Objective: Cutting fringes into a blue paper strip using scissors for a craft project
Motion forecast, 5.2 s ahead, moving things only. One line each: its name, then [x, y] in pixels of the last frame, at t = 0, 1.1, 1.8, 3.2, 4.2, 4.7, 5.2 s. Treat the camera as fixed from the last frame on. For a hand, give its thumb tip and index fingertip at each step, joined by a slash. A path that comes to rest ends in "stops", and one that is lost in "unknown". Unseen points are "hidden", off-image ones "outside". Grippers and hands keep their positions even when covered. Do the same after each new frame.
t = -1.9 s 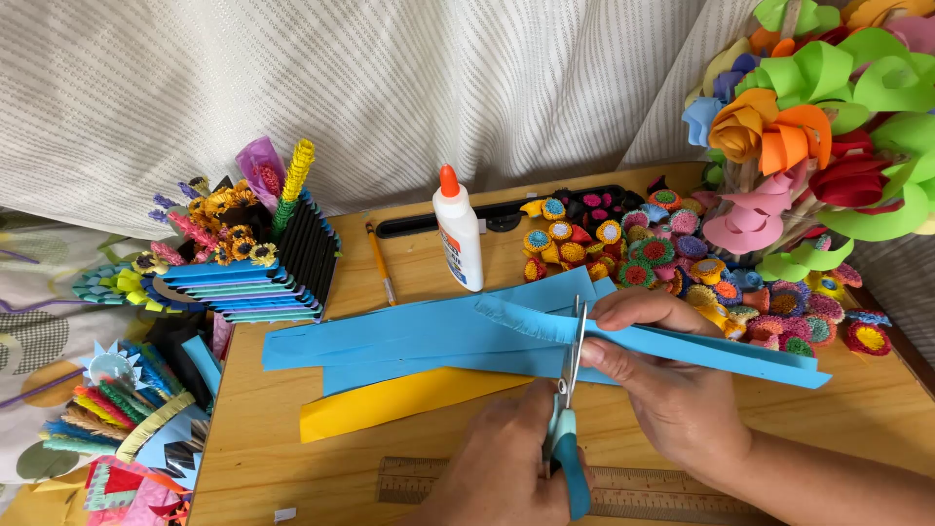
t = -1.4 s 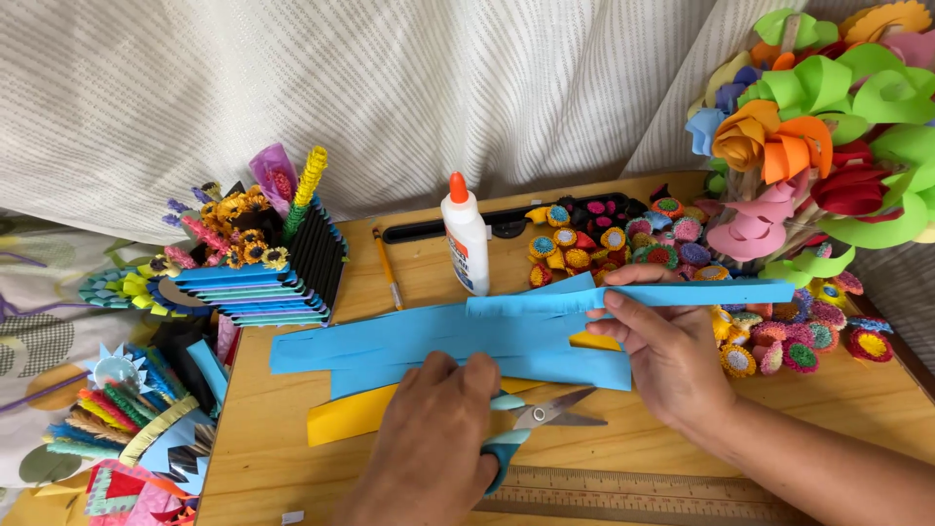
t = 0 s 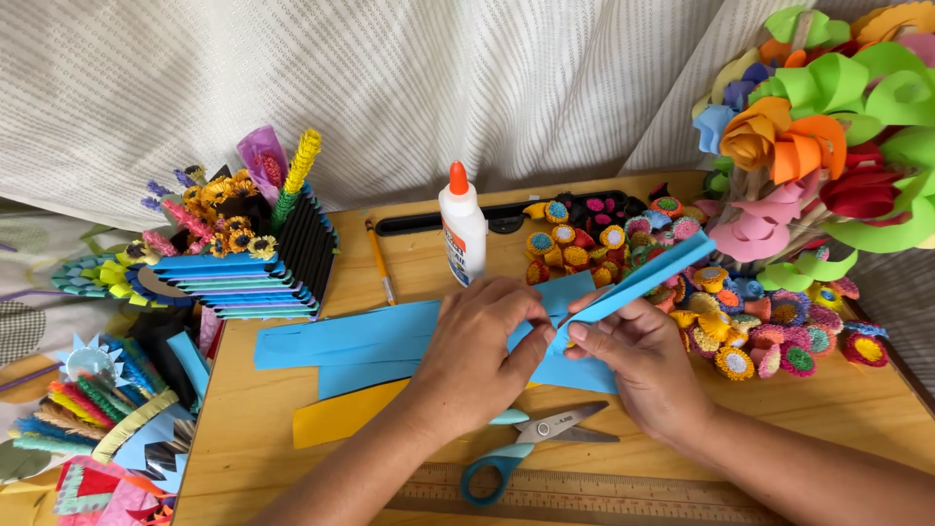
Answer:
folded blue paper strip with fringe: [617, 297] [610, 317] [615, 313] [626, 319] [630, 321] [627, 314] [625, 311]
right hand: [577, 333]/[576, 308] [560, 364]/[546, 350] [566, 342]/[550, 328] [563, 356]/[552, 336] [569, 357]/[564, 342] [565, 365]/[555, 342] [563, 360]/[557, 340]

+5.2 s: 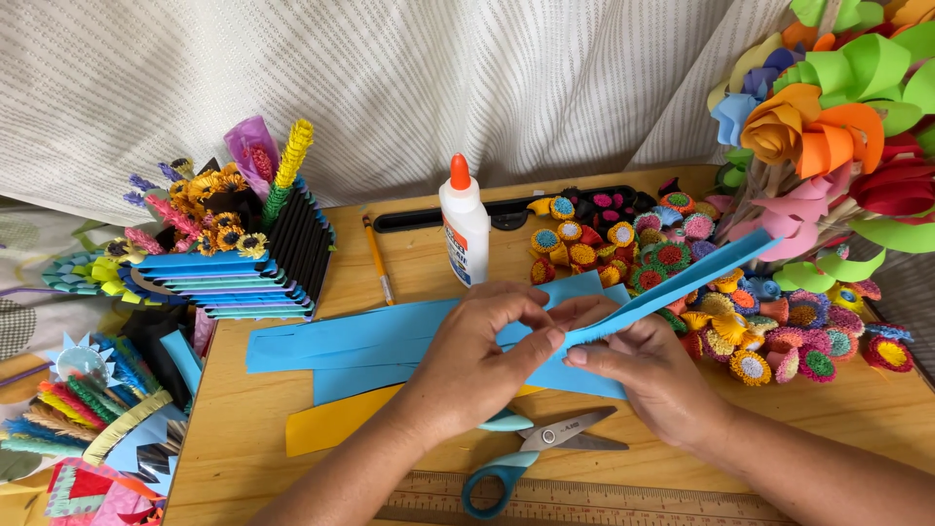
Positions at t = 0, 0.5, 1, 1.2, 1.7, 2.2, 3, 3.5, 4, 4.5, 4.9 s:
teal-handled scissors: [527, 447] [527, 447] [527, 447] [527, 447] [527, 447] [527, 447] [527, 447] [527, 447] [527, 447] [519, 445] [509, 430]
folded blue paper strip with fringe: [637, 308] [637, 312] [634, 313] [632, 314] [639, 316] [641, 317] [640, 317] [638, 321] [577, 327] [550, 325] [596, 294]
left hand: [558, 336]/[552, 335] [556, 343]/[555, 340] [554, 344]/[552, 341] [556, 343]/[552, 349] [556, 346]/[553, 343] [554, 347]/[555, 344] [540, 337]/[534, 339] [537, 338]/[534, 340] [447, 302]/[444, 290] [488, 470]/[485, 454] [458, 481]/[474, 405]
right hand: [572, 360]/[564, 340] [568, 369]/[556, 346] [567, 367]/[556, 346] [566, 366]/[555, 344] [569, 370]/[559, 343] [566, 374]/[560, 353] [569, 360]/[564, 346] [559, 380]/[552, 339] [583, 329]/[570, 314] [577, 325]/[561, 316] [605, 296]/[588, 281]

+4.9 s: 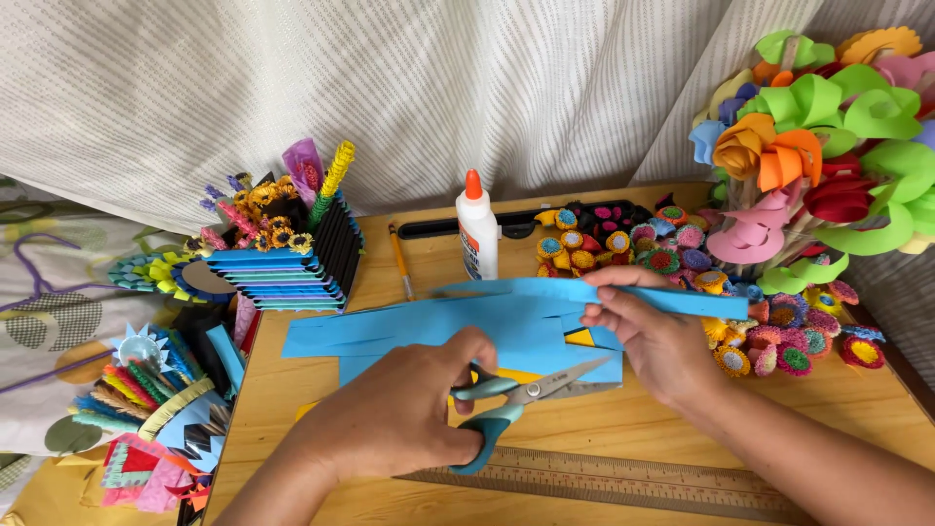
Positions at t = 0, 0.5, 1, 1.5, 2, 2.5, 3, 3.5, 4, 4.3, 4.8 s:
teal-handled scissors: [516, 400] [548, 383] [542, 386] [566, 386] [575, 391] stops
folded blue paper strip with fringe: [596, 292] [652, 287] [660, 292] [650, 329] stops
left hand: [471, 443]/[486, 383] [577, 445]/[522, 377] [552, 438]/[526, 377] [592, 441]/[571, 382] [608, 443]/[577, 390] [604, 441]/[575, 391] [604, 439]/[573, 394] [600, 435]/[567, 404] [607, 443]/[564, 411] [600, 433]/[566, 408] [594, 434]/[567, 408]
right hand: [605, 294]/[589, 281] [646, 281]/[631, 274] [644, 308]/[636, 288] [614, 334]/[612, 324] [608, 347]/[621, 339] stops

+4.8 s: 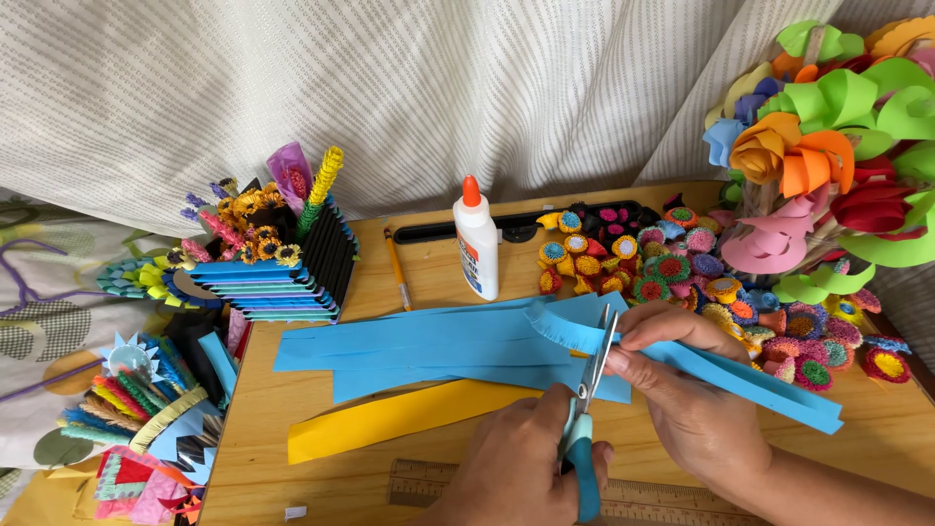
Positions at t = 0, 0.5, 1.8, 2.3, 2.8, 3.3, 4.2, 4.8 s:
folded blue paper strip with fringe: [663, 351] [659, 350] [657, 348] [655, 348] [652, 347] [648, 347] stops

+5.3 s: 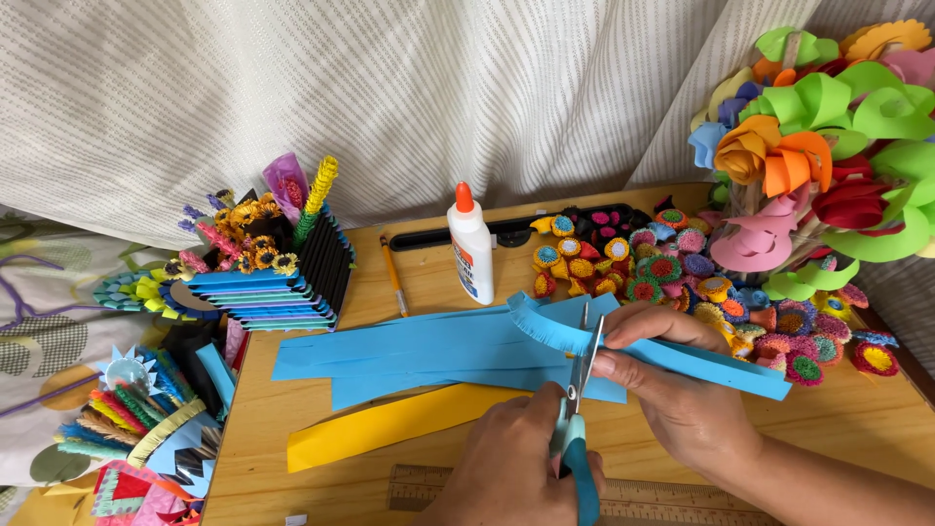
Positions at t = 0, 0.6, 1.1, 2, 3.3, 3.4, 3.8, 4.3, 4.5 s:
left hand: [594, 464]/[565, 444] [598, 468]/[573, 440] [591, 458]/[569, 424] [589, 456]/[570, 419] [588, 460]/[567, 423] [589, 470]/[571, 426] [588, 467]/[564, 432] [594, 467]/[563, 441] [585, 453]/[565, 429]

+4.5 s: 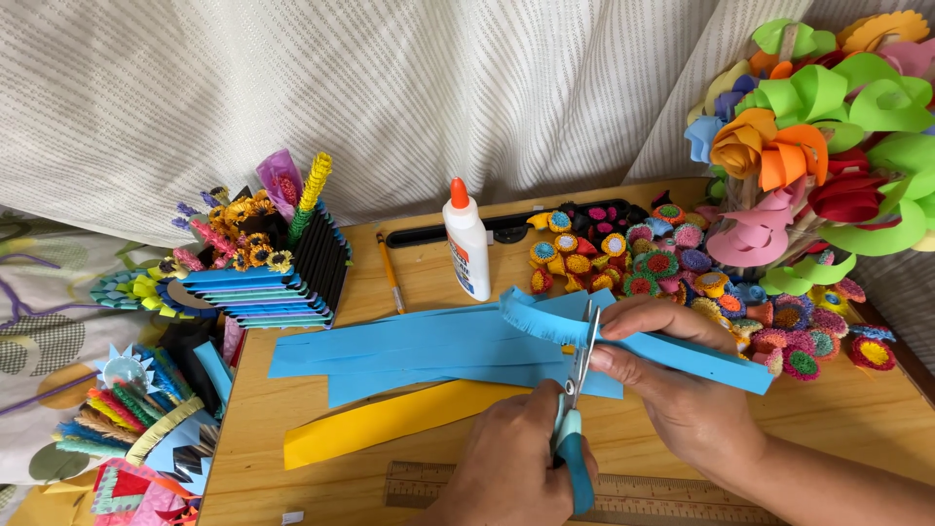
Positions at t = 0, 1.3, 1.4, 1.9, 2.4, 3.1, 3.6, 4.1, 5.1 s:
left hand: [582, 448]/[561, 424] [579, 452]/[561, 415] [580, 462]/[569, 419] [591, 475]/[567, 443] [594, 472]/[573, 435] [583, 460]/[563, 431] [583, 459]/[565, 423] [577, 462]/[568, 437] [587, 464]/[560, 435]

